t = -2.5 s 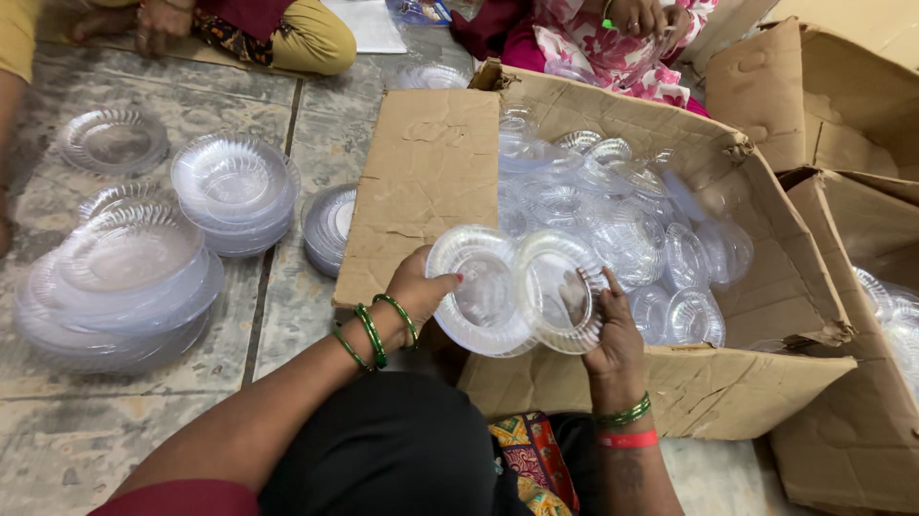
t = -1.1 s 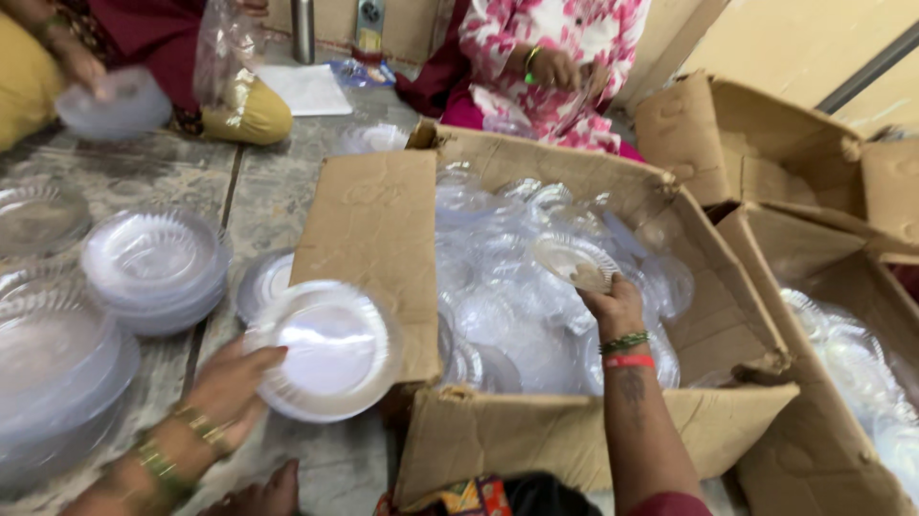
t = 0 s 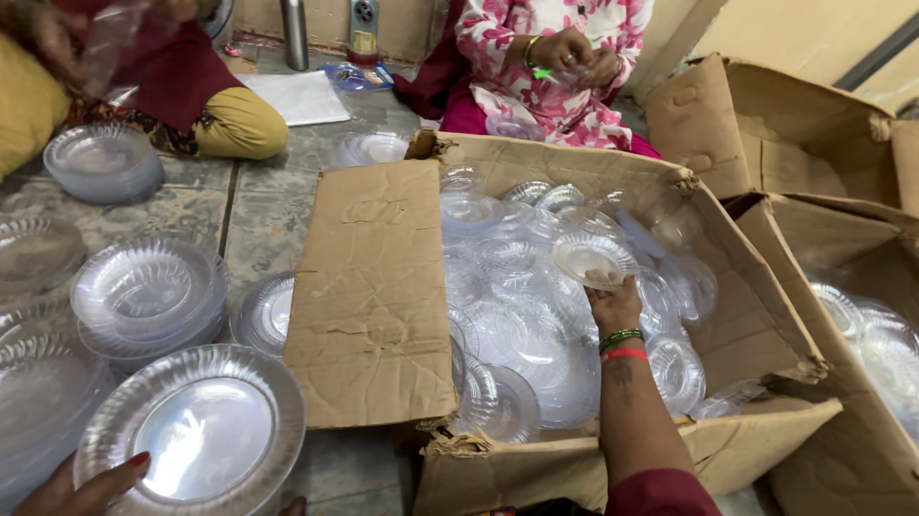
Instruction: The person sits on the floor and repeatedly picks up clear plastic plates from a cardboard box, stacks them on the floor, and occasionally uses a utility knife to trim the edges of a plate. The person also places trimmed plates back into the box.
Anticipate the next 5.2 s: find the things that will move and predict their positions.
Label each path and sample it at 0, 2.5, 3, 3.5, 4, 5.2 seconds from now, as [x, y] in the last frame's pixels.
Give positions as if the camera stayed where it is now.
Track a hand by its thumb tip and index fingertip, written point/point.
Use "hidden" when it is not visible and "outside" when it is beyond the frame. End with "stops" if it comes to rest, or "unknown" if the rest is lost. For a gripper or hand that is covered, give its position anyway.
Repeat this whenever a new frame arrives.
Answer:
small stack of clear plastic plates: [192, 436] [315, 379] [295, 409] [296, 406] [277, 417] [157, 285]
left hand: [161, 421]/[154, 389] [267, 392]/[276, 353] [251, 414]/[263, 370] [249, 436]/[261, 412] [226, 440]/[233, 419] [166, 295]/[155, 285]
right hand: [640, 257]/[607, 249] [693, 254]/[682, 250] [353, 360]/[353, 327] [343, 367]/[342, 345] [378, 375]/[371, 353] [405, 376]/[395, 362]

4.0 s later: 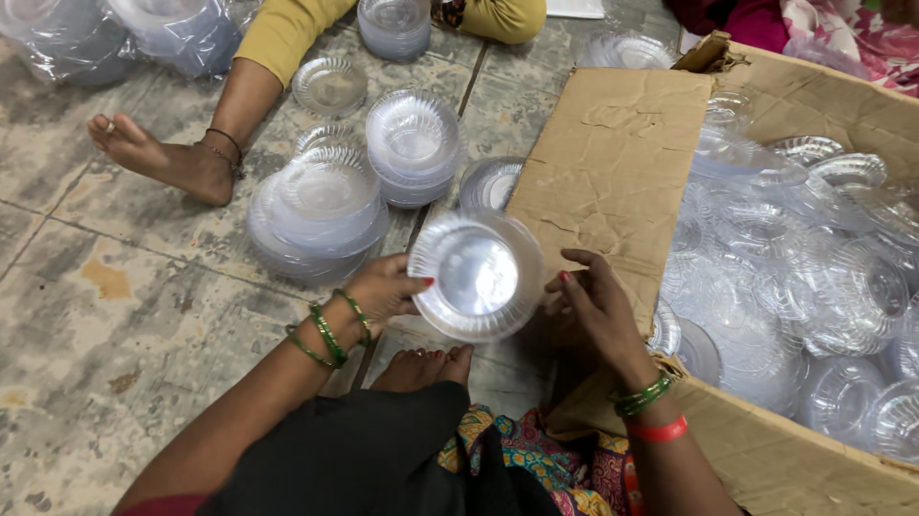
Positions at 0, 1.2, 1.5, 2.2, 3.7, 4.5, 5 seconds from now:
small stack of clear plastic plates: [475, 275] [419, 134] [409, 136] stops
bunch of clear plastic plates: hidden hidden hidden hidden outside [616, 215] [590, 259]
left hand: [432, 276]/[438, 264] [419, 146]/[412, 135] [468, 169]/[456, 158] [484, 195]/[459, 162] [448, 299]/[452, 277] [551, 272]/[567, 250] [547, 279]/[552, 256]
right hand: [566, 278]/[564, 257] [589, 290]/[581, 274] [594, 287]/[586, 273] [565, 284]/[558, 272] outside [662, 256]/[687, 222] [683, 251]/[687, 211]

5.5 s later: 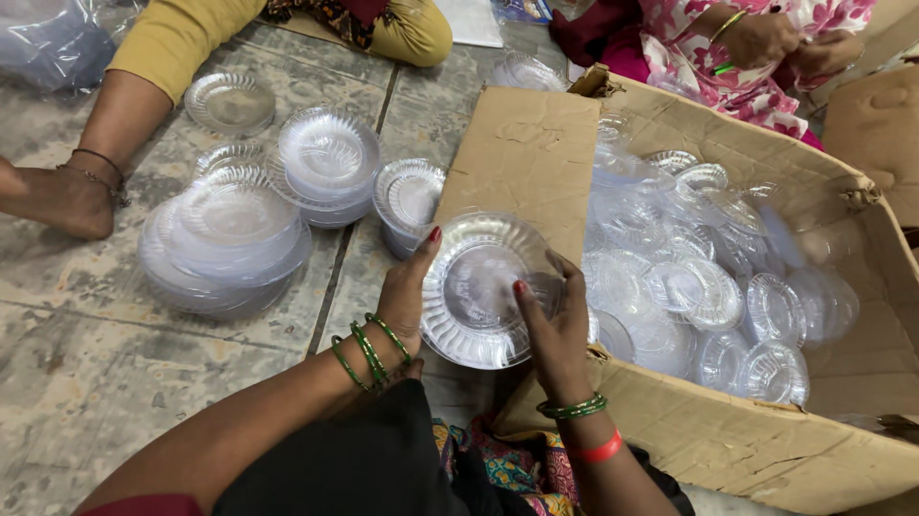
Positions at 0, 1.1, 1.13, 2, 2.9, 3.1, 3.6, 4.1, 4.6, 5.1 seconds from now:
bunch of clear plastic plates: [485, 290] [500, 264] [501, 265] [496, 280] [484, 290] [488, 290] [485, 286] stops
left hand: [438, 241]/[449, 244] [470, 250]/[461, 226] [467, 250]/[459, 227] [469, 257]/[468, 246] [455, 254]/[457, 265] [450, 244]/[461, 257] [441, 233]/[459, 251] [411, 220]/[460, 233] [412, 217]/[468, 234] [413, 219]/[472, 236]
right hand: [524, 288]/[552, 256] [551, 280]/[577, 245] [548, 282]/[573, 245] [517, 287]/[547, 261] [547, 277]/[522, 261] [553, 274]/[524, 262] [550, 284]/[549, 248] [530, 333]/[522, 276] [512, 361]/[491, 330] [521, 353]/[491, 325]

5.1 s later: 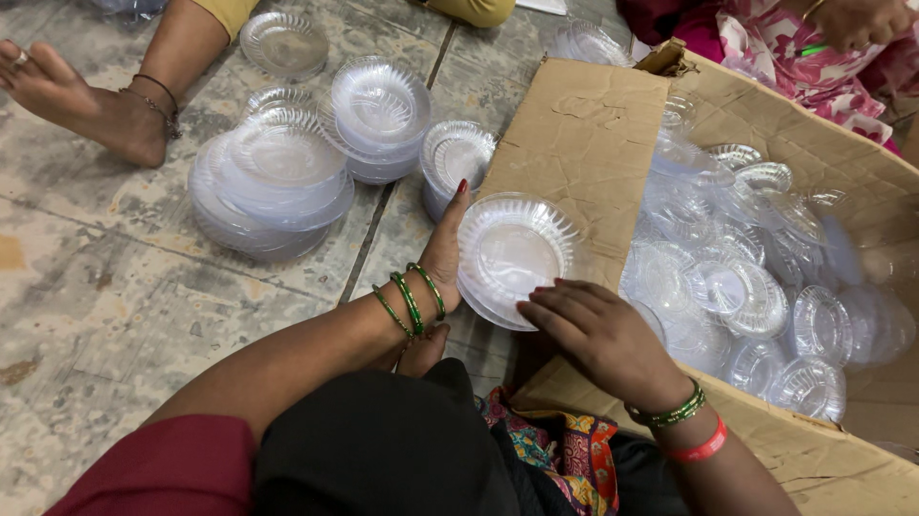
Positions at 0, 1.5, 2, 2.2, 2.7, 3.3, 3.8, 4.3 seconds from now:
bunch of clear plastic plates: [518, 259] [523, 259] [517, 259] [515, 262] [517, 253] [509, 277] [517, 321] [510, 346]
clear fluted plastic plate: hidden [598, 383] [639, 364] [694, 394] [714, 458] [710, 460] [682, 413] [687, 403]
clear fluted plastic plate: hidden hidden [629, 239] [692, 254] [684, 318] [668, 316] [576, 323] [578, 329]
left hand: [460, 182]/[514, 208] [466, 187]/[477, 192] [476, 200]/[487, 212] [489, 226]/[493, 230] [486, 219]/[491, 222] [491, 228]/[496, 231] [516, 275]/[514, 278] [520, 295]/[516, 310]
right hand: [555, 331]/[528, 298] [536, 342]/[535, 312] [678, 286]/[672, 276] [763, 304]/[756, 300] [782, 351]/[764, 353] [764, 348]/[748, 341] [633, 412]/[621, 375] [621, 418]/[600, 381]

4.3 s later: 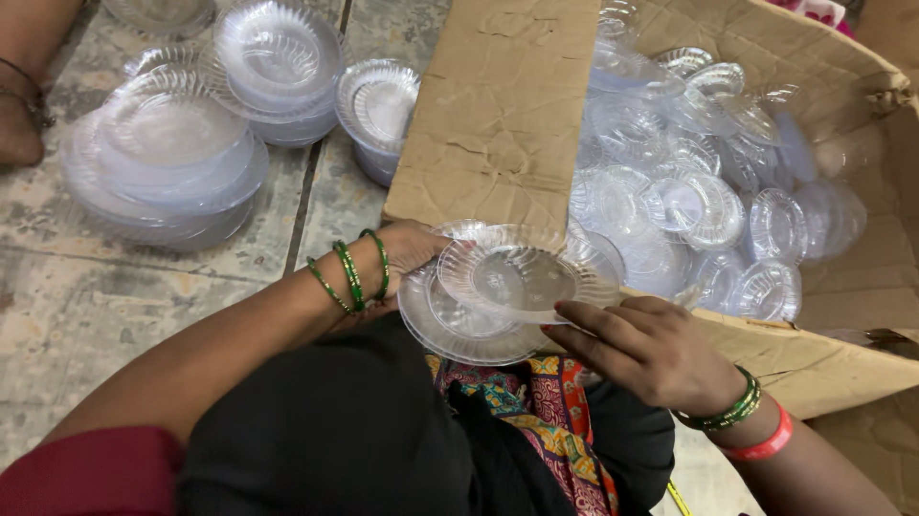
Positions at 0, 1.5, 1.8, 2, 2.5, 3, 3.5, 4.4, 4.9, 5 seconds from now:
bunch of clear plastic plates: [471, 298] [422, 277] [502, 232] [498, 223] [492, 238] [494, 212] [494, 208] [491, 219] [484, 183] [482, 179]
clear fluted plastic plate: [639, 330] hidden hidden [838, 319] [496, 222] [498, 204] [497, 202] [615, 173] [643, 212] [647, 211]
clear fluted plastic plate: [526, 272] outside hidden hidden hidden hidden hidden hidden hidden hidden
left hand: [473, 244]/[473, 260] [417, 223]/[422, 231] [457, 194]/[466, 205] [454, 181]/[462, 195] [439, 172]/[458, 196] [439, 165]/[461, 186] [436, 153]/[468, 187] [452, 239]/[463, 202] [437, 201]/[443, 165] [434, 198]/[441, 162]
right hand: [578, 354]/[551, 323] outside unknown

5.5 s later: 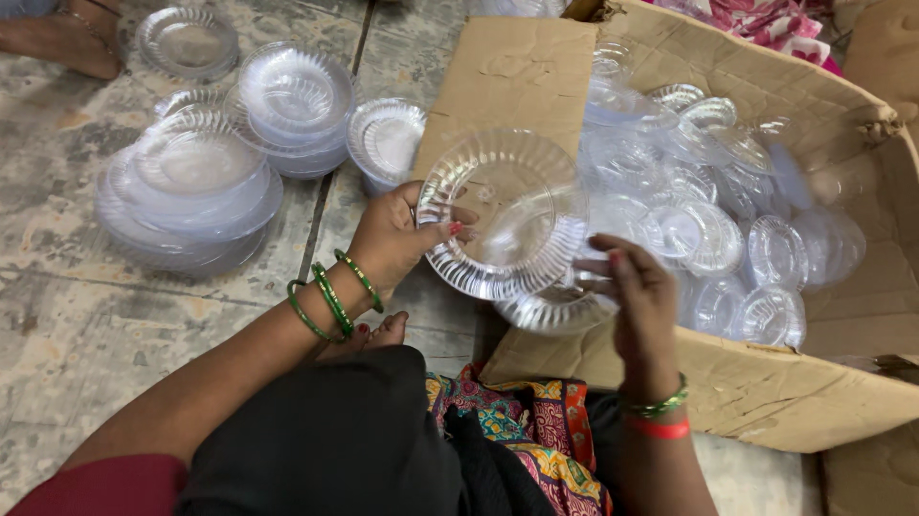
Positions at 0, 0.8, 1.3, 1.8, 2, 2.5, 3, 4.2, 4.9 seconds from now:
bunch of clear plastic plates: [501, 212] outside hidden hidden hidden hidden hidden hidden hidden
clear fluted plastic plate: [557, 265] outside [603, 209] [513, 201] [518, 206] outside hidden hidden hidden
clear fluted plastic plate: hidden hidden hidden hidden hidden hidden hidden [847, 188] [455, 224]
left hand: [451, 229]/[459, 199] [405, 200]/[418, 190] [459, 259]/[472, 238] [453, 250]/[469, 245] [457, 250]/[474, 245] [427, 255]/[440, 256] [413, 254]/[421, 258] [359, 270]/[373, 273] [395, 236]/[418, 237]
right hand: [614, 256]/[600, 241] outside [648, 249]/[695, 195] [555, 246]/[598, 184] [561, 252]/[602, 189] outside [799, 249]/[784, 247] [896, 211]/[873, 198] [520, 204]/[500, 201]

